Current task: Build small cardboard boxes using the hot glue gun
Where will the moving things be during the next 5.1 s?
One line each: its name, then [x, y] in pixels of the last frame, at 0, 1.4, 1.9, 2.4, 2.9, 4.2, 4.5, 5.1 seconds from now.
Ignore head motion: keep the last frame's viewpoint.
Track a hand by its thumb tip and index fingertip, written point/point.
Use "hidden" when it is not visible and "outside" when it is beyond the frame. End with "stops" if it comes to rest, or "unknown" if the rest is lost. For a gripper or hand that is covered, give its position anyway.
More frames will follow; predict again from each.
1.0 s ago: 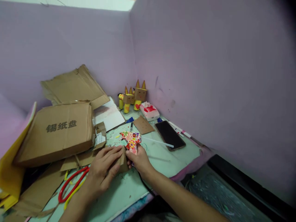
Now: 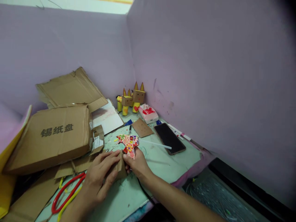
right hand: [121, 155]/[125, 150] [122, 155]/[126, 151] [122, 155]/[126, 151] [122, 156]/[126, 150] [121, 158]/[126, 149] stops

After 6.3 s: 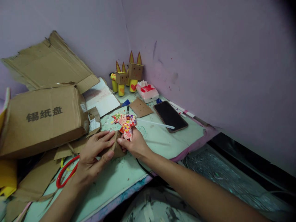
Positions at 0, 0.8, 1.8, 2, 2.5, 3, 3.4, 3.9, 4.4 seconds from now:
floral patterned hot glue gun: [126, 123] [127, 123] [135, 122] [146, 130] [138, 146] [138, 146] [138, 146] [138, 142] [137, 127]
right hand: [117, 140]/[123, 134] [117, 141]/[124, 133] [128, 133]/[128, 133] [141, 144]/[137, 136] [142, 161]/[136, 160] [141, 162]/[139, 163] [140, 162]/[142, 164] [139, 157]/[142, 161] [129, 144]/[131, 136]

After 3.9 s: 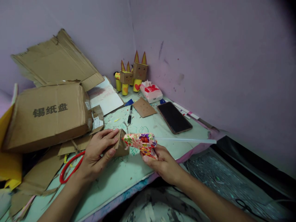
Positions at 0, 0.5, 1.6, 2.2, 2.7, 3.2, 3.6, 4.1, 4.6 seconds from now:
floral patterned hot glue gun: [142, 142] [141, 127] [133, 122] [131, 123] [131, 123] [131, 123] [131, 122] [131, 123] [127, 121]
right hand: [143, 157]/[146, 160] [133, 143]/[135, 135] [122, 135]/[127, 132] [122, 136]/[127, 132] [122, 136]/[127, 132] [121, 136]/[127, 132] [121, 136]/[126, 131] [121, 136]/[127, 132] [118, 133]/[123, 129]

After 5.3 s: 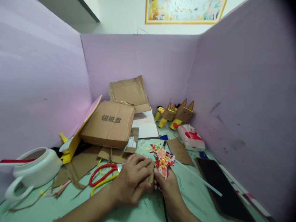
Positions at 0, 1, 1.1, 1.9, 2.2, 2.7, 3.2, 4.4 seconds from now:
left hand: [150, 184]/[156, 173] [150, 177]/[158, 169] stops
right hand: [153, 168]/[156, 169] [156, 164]/[158, 162] stops

